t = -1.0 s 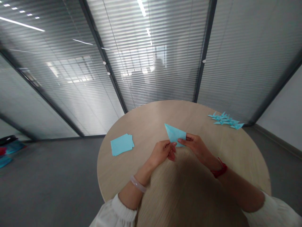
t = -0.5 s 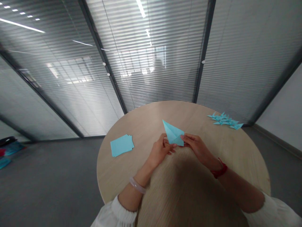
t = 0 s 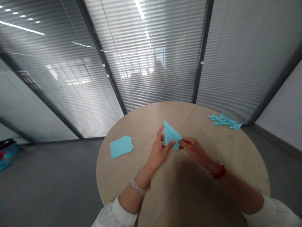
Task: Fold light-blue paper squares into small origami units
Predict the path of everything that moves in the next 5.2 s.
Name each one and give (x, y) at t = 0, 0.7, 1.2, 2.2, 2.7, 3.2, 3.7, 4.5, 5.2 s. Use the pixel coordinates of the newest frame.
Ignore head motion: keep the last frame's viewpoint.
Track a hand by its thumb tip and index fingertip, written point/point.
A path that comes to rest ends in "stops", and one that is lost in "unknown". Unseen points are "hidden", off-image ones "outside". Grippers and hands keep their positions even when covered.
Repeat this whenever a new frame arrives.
light-blue folded paper square: (172, 136) (173, 143) (176, 143) (174, 145) (171, 142) (173, 145) (174, 150) (176, 150) (173, 136)
left hand: (173, 141)/(163, 126) (168, 138)/(162, 129) (173, 146)/(166, 131) (171, 141)/(170, 145) (173, 142)/(174, 144) (172, 140)/(175, 144) (173, 142)/(175, 148) (175, 143)/(174, 151) (166, 137)/(166, 134)
right hand: (178, 142)/(177, 148) (179, 141)/(176, 141) (180, 140)/(180, 143) (178, 142)/(176, 135) (182, 144)/(172, 145) (181, 140)/(177, 136) (177, 141)/(175, 142) (178, 141)/(174, 141) (183, 138)/(179, 131)

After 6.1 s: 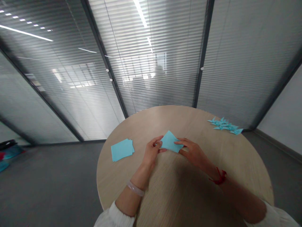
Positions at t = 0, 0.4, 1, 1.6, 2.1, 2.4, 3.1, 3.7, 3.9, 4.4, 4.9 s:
light-blue folded paper square: (170, 143) (173, 148) (174, 152) (174, 153) (174, 155) stops
left hand: (164, 142)/(164, 137) (169, 149)/(171, 146) (166, 155)/(173, 150) (167, 155)/(172, 152) (168, 155)/(172, 153) (169, 155)/(173, 154) (169, 154)/(173, 153) (170, 154)/(173, 155) stops
right hand: (179, 149)/(173, 144) (178, 152)/(174, 149) (177, 157)/(173, 155) (178, 156)/(173, 156) (178, 157)/(174, 156) (178, 157)/(174, 156) (178, 158)/(174, 156) stops

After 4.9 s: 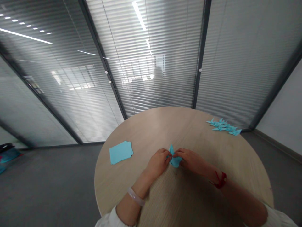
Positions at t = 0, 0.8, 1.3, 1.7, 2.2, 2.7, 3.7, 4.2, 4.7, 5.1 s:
light-blue folded paper square: (174, 159) (174, 159) (174, 159) (174, 159) (174, 157) (172, 145) (170, 143) stops
left hand: (170, 158)/(173, 158) (170, 158)/(173, 158) (170, 158)/(173, 158) (170, 158)/(173, 158) (168, 157)/(172, 157) (162, 141)/(159, 137) (169, 147)/(167, 140) (165, 142)/(164, 137) stops
right hand: (180, 161)/(172, 160) (179, 161)/(172, 160) (179, 161)/(172, 160) (180, 161)/(173, 159) (178, 159)/(173, 158) (179, 149)/(173, 141) (177, 151)/(172, 150) (177, 150)/(173, 147) (179, 146)/(177, 138) (177, 150)/(174, 150)

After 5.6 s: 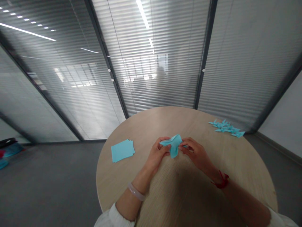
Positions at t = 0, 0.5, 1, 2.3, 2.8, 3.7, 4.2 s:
light-blue folded paper square: (174, 144) (177, 143) (174, 148) (171, 155) (174, 147) (178, 147) (177, 145)
left hand: (172, 145)/(170, 140) (179, 155)/(177, 139) (174, 146)/(171, 136) (171, 144)/(170, 140) (171, 145)/(174, 144) (171, 147)/(173, 142) (169, 144)/(169, 138)
right hand: (180, 147)/(179, 148) (182, 145)/(183, 148) (182, 146)/(178, 140) (179, 149)/(177, 151) (181, 145)/(179, 145) (185, 139)/(182, 139) (184, 143)/(181, 141)

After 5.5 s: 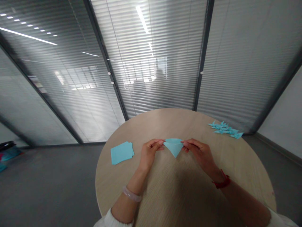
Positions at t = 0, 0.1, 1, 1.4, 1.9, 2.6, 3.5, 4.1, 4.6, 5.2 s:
left hand: (164, 141)/(165, 141) (164, 141)/(165, 142) (165, 142)/(165, 142) (165, 142)/(166, 143) (164, 141)/(165, 142) (170, 145)/(169, 147) (167, 143)/(168, 141) (170, 147)/(168, 145) (165, 142)/(164, 141) (166, 143)/(166, 139)
right hand: (185, 143)/(181, 144) (185, 143)/(181, 144) (184, 144)/(183, 144) (185, 143)/(185, 143) (183, 145)/(184, 145) (182, 145)/(183, 146) (181, 147)/(179, 146) (180, 148)/(180, 145) (182, 145)/(182, 143) (184, 143)/(184, 143)

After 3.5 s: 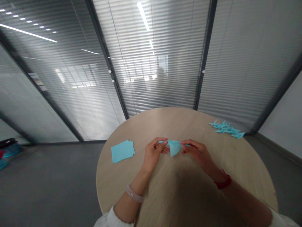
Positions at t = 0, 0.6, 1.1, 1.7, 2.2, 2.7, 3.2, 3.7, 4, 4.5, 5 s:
right hand: (182, 146)/(180, 146) (181, 147)/(181, 144) (183, 144)/(183, 143) (185, 142)/(185, 142) (178, 153)/(176, 155) unknown

